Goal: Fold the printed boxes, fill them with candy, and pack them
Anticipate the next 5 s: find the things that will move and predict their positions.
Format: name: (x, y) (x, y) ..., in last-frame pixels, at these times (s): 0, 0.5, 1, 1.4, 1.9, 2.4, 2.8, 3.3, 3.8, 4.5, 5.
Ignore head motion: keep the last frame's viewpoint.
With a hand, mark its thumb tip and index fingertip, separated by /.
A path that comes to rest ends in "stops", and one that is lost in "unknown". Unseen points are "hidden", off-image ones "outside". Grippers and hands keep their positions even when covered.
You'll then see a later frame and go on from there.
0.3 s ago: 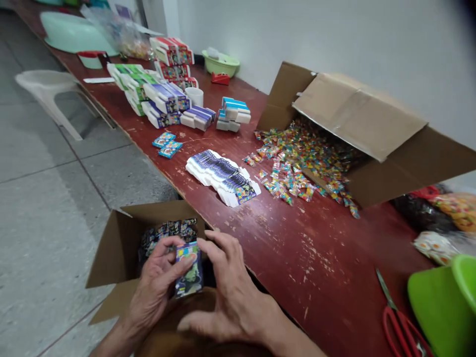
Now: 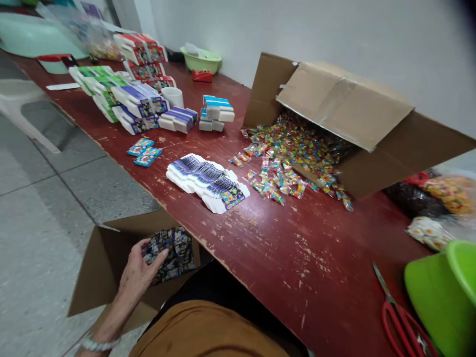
purple printed candy box: (232, 196) (233, 196) (270, 246) (267, 328) (248, 286) (255, 295) (260, 314) (267, 331) (266, 284) (254, 310) (249, 271)
left hand: (168, 248)/(153, 241) (233, 204)/(223, 193) (260, 260)/(243, 225) outside/(280, 316) (280, 302)/(261, 281) (264, 298)/(239, 251) (268, 309)/(254, 261) (273, 310)/(264, 287) (285, 271)/(266, 247) (268, 288)/(268, 281) (262, 252)/(255, 235)

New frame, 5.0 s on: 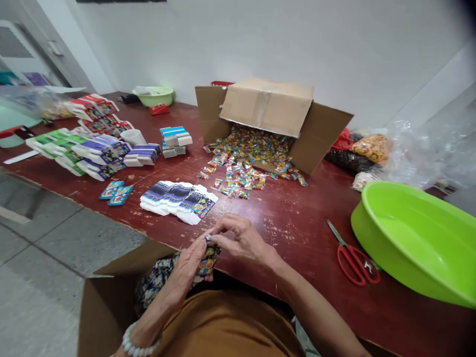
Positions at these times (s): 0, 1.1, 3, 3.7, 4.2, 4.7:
purple printed candy box: (208, 258) (221, 226) (228, 236) (228, 231) (229, 236) (223, 236)
left hand: (210, 240)/(216, 231) (223, 214)/(227, 215) (229, 223)/(229, 219) (229, 221)/(231, 216) (229, 223)/(232, 218) (229, 225)/(225, 222)
right hand: (211, 239)/(211, 241) (225, 212)/(226, 217) (233, 224)/(229, 227) (231, 218)/(231, 223) (230, 221)/(232, 225) (235, 194)/(233, 194)

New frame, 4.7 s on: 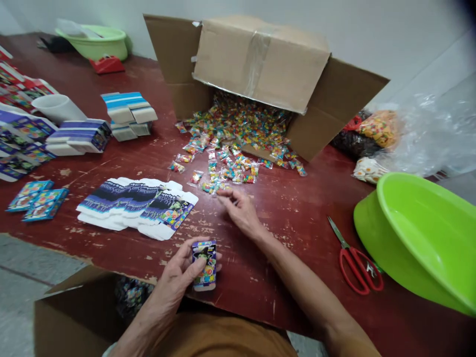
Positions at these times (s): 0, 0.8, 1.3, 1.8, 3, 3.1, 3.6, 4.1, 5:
purple printed candy box: (205, 264) (197, 255) (204, 285) (196, 301) (193, 281) (184, 285) hidden hidden hidden
purple printed candy box: (176, 213) (176, 213) (176, 213) (176, 213) (176, 213) (176, 213) (175, 213) (179, 252) (193, 254)
small wrapped candy packet: (224, 190) (219, 232) hidden hidden hidden hidden hidden hidden hidden
left hand: (211, 251)/(207, 236) (198, 259)/(184, 243) (216, 285)/(215, 253) (197, 255)/(214, 267) (189, 244)/(211, 241) (186, 248)/(203, 248) (105, 293)/(98, 280) (153, 258)/(163, 237) (206, 259)/(195, 238)
right hand: (219, 195)/(218, 195) (225, 228)/(227, 224) (218, 249)/(207, 239) (207, 276)/(208, 271) (198, 304)/(183, 259) (189, 310)/(177, 261) (176, 216)/(191, 194) (194, 222)/(200, 220) (198, 244)/(201, 234)

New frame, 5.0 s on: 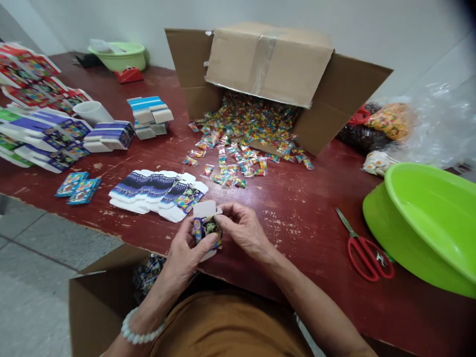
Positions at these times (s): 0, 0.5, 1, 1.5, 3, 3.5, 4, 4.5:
purple printed candy box: (207, 229) (207, 247) (202, 250) (204, 246) (217, 249) (210, 251) stops
small wrapped candy packet: (239, 182) (239, 182) (239, 182) (239, 182) (225, 221) hidden hidden hidden
left hand: (218, 232)/(208, 218) (209, 227)/(208, 226) (201, 223)/(215, 227) (203, 222)/(220, 226) (224, 256)/(222, 235) (212, 223)/(220, 228) (208, 218)/(222, 222) (216, 224)/(222, 215)
right hand: (212, 219)/(214, 213) (212, 224)/(219, 224) (209, 225)/(211, 231) (211, 225)/(212, 229) (224, 221)/(224, 207) (220, 225)/(218, 214) (215, 232)/(215, 233) (215, 232)/(220, 233)

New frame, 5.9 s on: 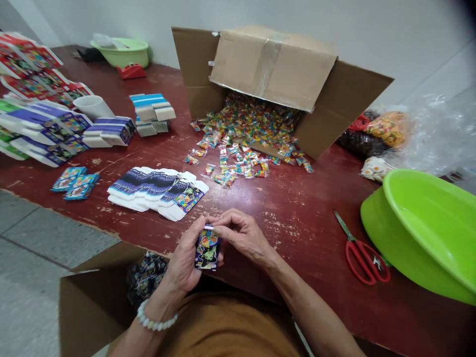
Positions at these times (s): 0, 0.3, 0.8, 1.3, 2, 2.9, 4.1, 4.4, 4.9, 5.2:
purple printed candy box: (207, 248) (209, 247) (206, 246) (187, 252) hidden hidden hidden hidden hidden hidden
purple printed candy box: (189, 198) (189, 198) (189, 198) (189, 198) (190, 196) (197, 242) (210, 241) (208, 250) (205, 245) (206, 250)
left hand: (208, 217)/(216, 219) (203, 213)/(218, 210) (206, 218)/(214, 213) (187, 226)/(198, 220) (141, 244)/(130, 229) unknown
right hand: (213, 233)/(214, 233) (210, 226)/(214, 227) (205, 249)/(206, 232) (191, 270)/(175, 229) (194, 196)/(203, 186) (209, 208)/(211, 208) (216, 216)/(217, 220) (214, 224)/(219, 229) (216, 223)/(216, 225) (212, 228)/(212, 230)

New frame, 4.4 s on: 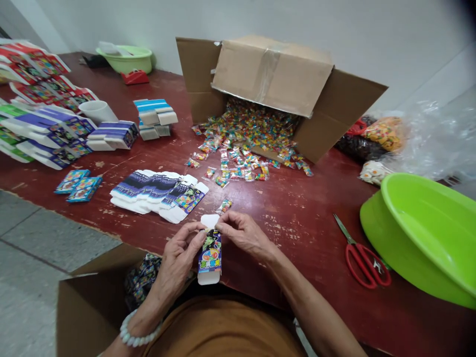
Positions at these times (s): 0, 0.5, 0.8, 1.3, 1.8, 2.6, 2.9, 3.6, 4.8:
purple printed candy box: (210, 252) (207, 247) (207, 251) (208, 249) (206, 243) (215, 243) (218, 252) (213, 251) (217, 255)
small wrapped candy packet: (225, 206) (225, 206) (225, 206) (225, 206) (224, 204) (224, 216) (225, 214) (222, 233) hidden
left hand: (209, 232)/(206, 229) (208, 228)/(206, 224) (206, 225)/(220, 237) (209, 228)/(220, 227) (210, 226)/(211, 218) (213, 248)/(206, 232) (227, 254)/(228, 237) (216, 232)/(221, 230) (221, 231)/(224, 235)
right hand: (215, 226)/(220, 231) (217, 225)/(217, 227) (213, 230)/(213, 233) (215, 230)/(217, 233) (218, 216)/(214, 214) (222, 216)/(228, 206) (226, 215)/(225, 204) (222, 230)/(222, 229) (220, 232)/(214, 219)

